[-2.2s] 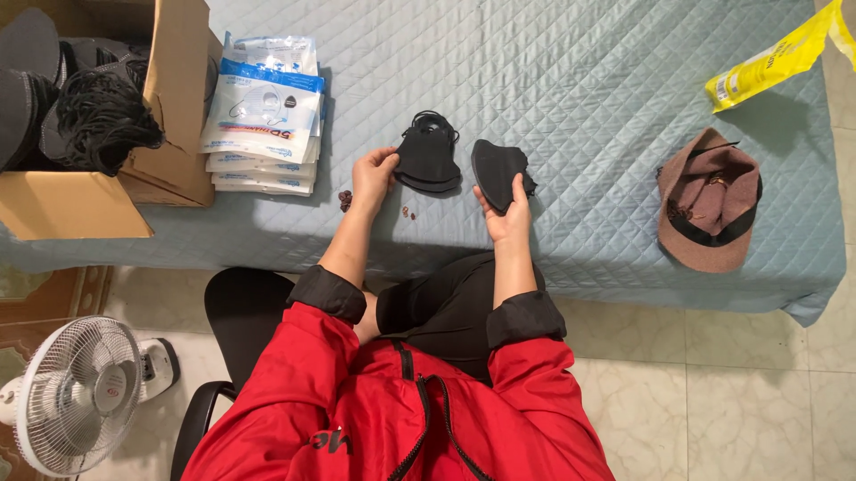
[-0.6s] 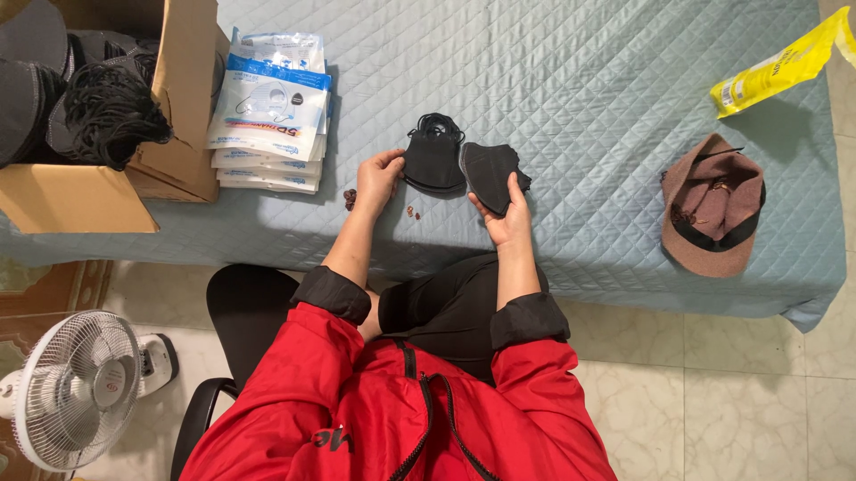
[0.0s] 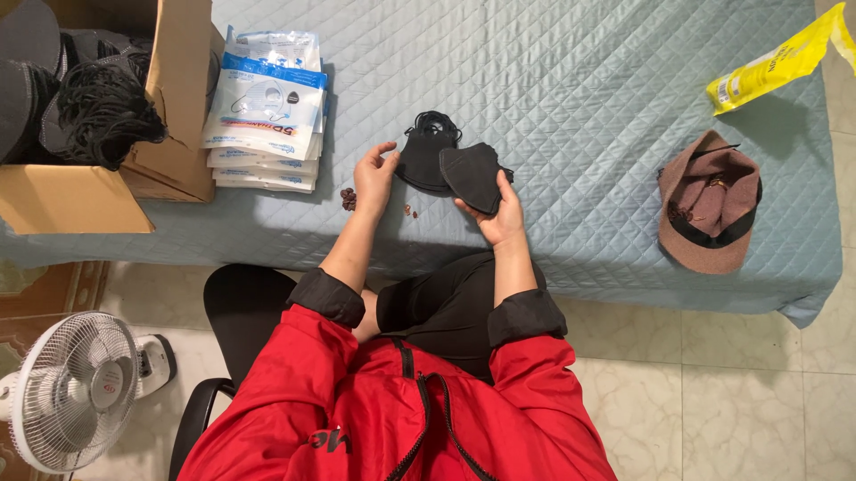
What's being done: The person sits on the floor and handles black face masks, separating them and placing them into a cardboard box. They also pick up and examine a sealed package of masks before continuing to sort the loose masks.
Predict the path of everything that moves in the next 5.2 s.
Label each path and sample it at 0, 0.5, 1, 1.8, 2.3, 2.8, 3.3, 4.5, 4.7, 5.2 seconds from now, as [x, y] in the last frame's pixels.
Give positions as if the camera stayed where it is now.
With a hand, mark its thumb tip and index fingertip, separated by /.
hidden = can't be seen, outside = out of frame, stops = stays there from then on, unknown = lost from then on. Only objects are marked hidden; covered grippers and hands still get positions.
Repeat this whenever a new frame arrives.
stack of black face masks: [472, 176] [465, 180] [466, 180] [502, 174] [498, 172] [495, 172] [491, 171] [469, 178] [468, 179] [492, 175]
black face mask: hidden hidden hidden [450, 135] [433, 156] [429, 155] [425, 146] [425, 146] [425, 146] hidden
left hand: [395, 154]/[394, 143] [442, 169]/[437, 151] [442, 179]/[432, 166] [413, 136]/[414, 126] [402, 157]/[403, 149] [394, 155]/[396, 150] [391, 154]/[392, 149] [438, 172]/[431, 155] [434, 170]/[432, 165] [403, 134]/[402, 129]
right hand: [499, 167]/[480, 172] [487, 169]/[471, 174] [483, 170]/[470, 177] [514, 167]/[504, 171] [514, 168]/[504, 173] [511, 168]/[500, 173] [512, 168]/[497, 172] [489, 167]/[473, 174] [488, 169]/[474, 175] [508, 166]/[494, 169]

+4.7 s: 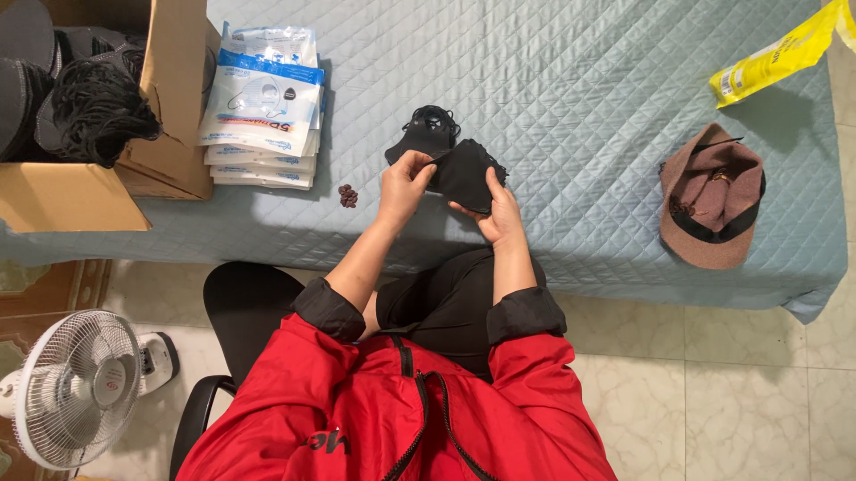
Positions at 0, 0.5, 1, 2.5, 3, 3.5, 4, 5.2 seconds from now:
stack of black face masks: [468, 176] [492, 172] [493, 169] [467, 172] [468, 175] [494, 172] stops
black face mask: hidden hidden hidden hidden hidden [445, 146] [430, 153] [422, 145]
left hand: [434, 167]/[431, 162] [402, 131]/[401, 126] [395, 154]/[394, 145] [426, 157]/[422, 140] [433, 167]/[429, 163] [409, 141]/[409, 135] [397, 155]/[395, 152] [457, 467]/[505, 450]
right hand: [488, 165]/[474, 172] [509, 163]/[494, 166] [518, 162]/[501, 167] [496, 161]/[473, 166] [487, 164]/[474, 168] [506, 162]/[491, 168] [518, 161]/[500, 168] [513, 163]/[496, 161]

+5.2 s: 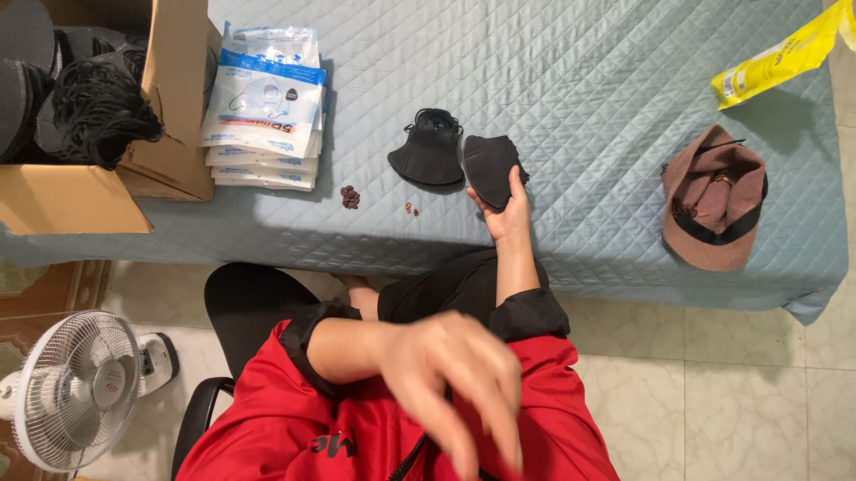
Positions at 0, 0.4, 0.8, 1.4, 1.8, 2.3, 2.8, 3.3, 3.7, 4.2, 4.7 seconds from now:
stack of black face masks: [491, 168] [493, 166] [493, 168] [486, 165] [481, 168] [466, 176] [464, 181] [496, 175] [490, 178] [477, 173] [465, 178]
black face mask: hidden hidden hidden hidden hidden hidden hidden [435, 131] [432, 150] stops
left hand: [464, 476]/[513, 459] outside outside [410, 197]/[408, 197] [406, 199]/[403, 195] [439, 174]/[430, 148] [434, 174]/[431, 168] [403, 145]/[403, 135] [399, 162]/[398, 147] [408, 162]/[401, 141] [424, 188]/[418, 137]
right hand: [515, 165]/[498, 162] [515, 164]/[498, 161] [517, 164]/[499, 161] [511, 160]/[492, 166] [507, 160]/[486, 166] [493, 162]/[471, 169] [488, 165]/[470, 172] [521, 168]/[503, 171] [515, 169]/[497, 175] [499, 162]/[483, 167] [484, 167]/[473, 170]

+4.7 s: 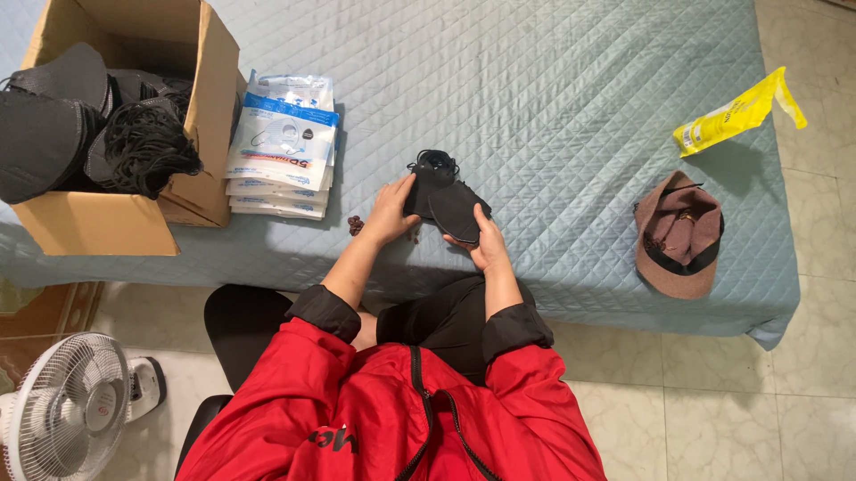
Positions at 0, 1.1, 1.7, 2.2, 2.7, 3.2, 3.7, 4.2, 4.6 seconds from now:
stack of black face masks: [457, 211] [462, 218] [460, 219] [474, 221] [486, 209] [474, 209] [458, 212] [457, 214] [464, 216]
black face mask: hidden hidden hidden [443, 195] [427, 190] [425, 191] [426, 177] stops
left hand: [419, 219]/[415, 172] [433, 207]/[426, 180] [434, 217]/[427, 196] [418, 195]/[418, 189] [399, 196]/[399, 184] [400, 198]/[401, 186] [417, 193]/[416, 179] [430, 204]/[426, 193] [421, 204]/[422, 199]
right hand: [475, 202]/[465, 203] [485, 207]/[466, 210] [477, 210]/[461, 214] [490, 205]/[473, 209] [511, 204]/[493, 209] [504, 199]/[482, 202] [486, 202]/[467, 205] [478, 203]/[463, 208] [484, 201]/[469, 204]

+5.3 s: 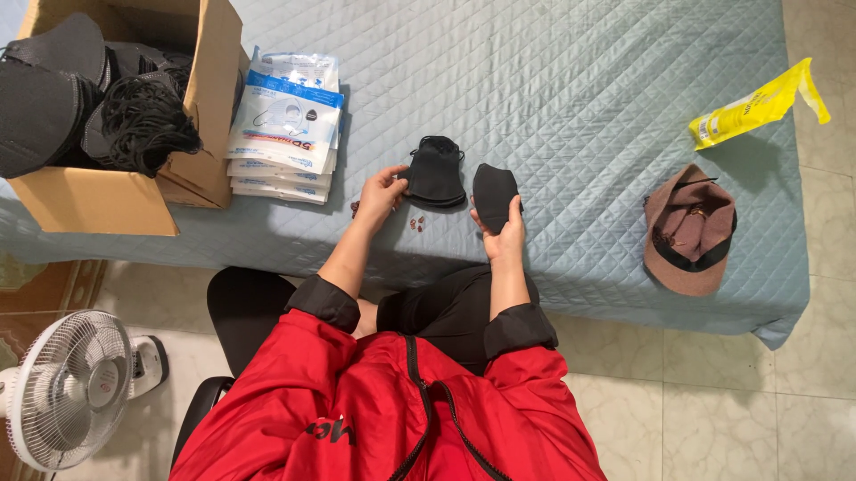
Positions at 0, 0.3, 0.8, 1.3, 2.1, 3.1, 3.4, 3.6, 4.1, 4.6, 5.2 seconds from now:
stack of black face masks: [494, 195] [492, 196] [485, 197] [476, 196] [465, 200] [494, 190] [497, 190] [495, 190] [485, 191] [478, 193] [478, 194]
black face mask: hidden hidden hidden hidden hidden [449, 158] [438, 174] [438, 174] [434, 174] [428, 170] [428, 170]
left hand: [406, 181]/[407, 167] [406, 183]/[408, 168] [407, 185]/[408, 169] [404, 181]/[401, 164] [442, 193]/[438, 170] [414, 159]/[413, 156] [404, 177]/[402, 171] [403, 177]/[402, 172] stops
right hand: [518, 191]/[498, 192] [516, 191]/[495, 192] [515, 189]/[487, 187] [505, 189]/[483, 189] [485, 190]/[469, 194] [512, 187]/[501, 191] [517, 189]/[504, 194] [514, 186]/[502, 193] [505, 184]/[492, 192] [499, 186]/[486, 191] [498, 187]/[485, 191]

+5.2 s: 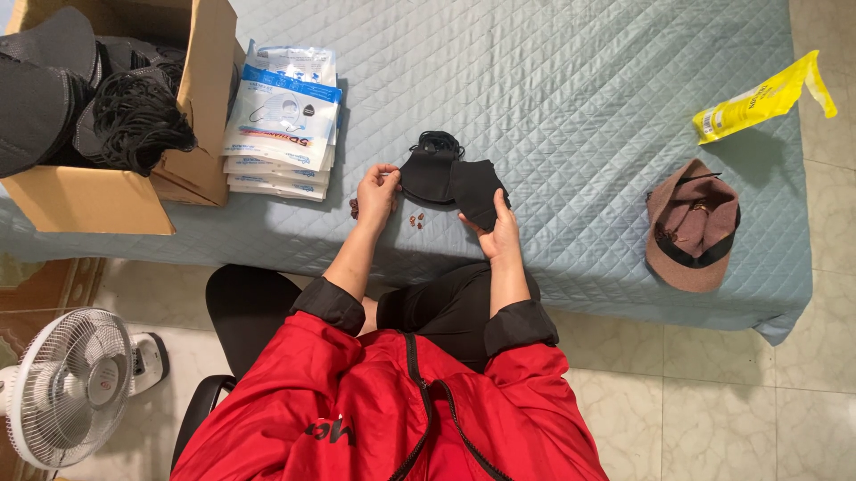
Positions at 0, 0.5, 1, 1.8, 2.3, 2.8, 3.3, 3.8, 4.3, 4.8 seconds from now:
black face mask: hidden hidden hidden [451, 178] [436, 169] [438, 162] stops
left hand: [396, 172]/[395, 168] [398, 174]/[396, 165] [434, 181]/[429, 169] [419, 168]/[422, 159] [404, 178]/[404, 159] [403, 179]/[403, 162] [445, 190]/[446, 159] [439, 183]/[438, 161] [449, 185]/[445, 160] [437, 182]/[436, 178]
right hand: [497, 186]/[484, 190] [496, 187]/[477, 187] [480, 190]/[467, 189] [510, 184]/[493, 189] [517, 186]/[498, 189] [508, 185]/[491, 190] [514, 185]/[488, 186] [501, 186]/[481, 186] [487, 188]/[471, 190] [486, 186]/[474, 185]

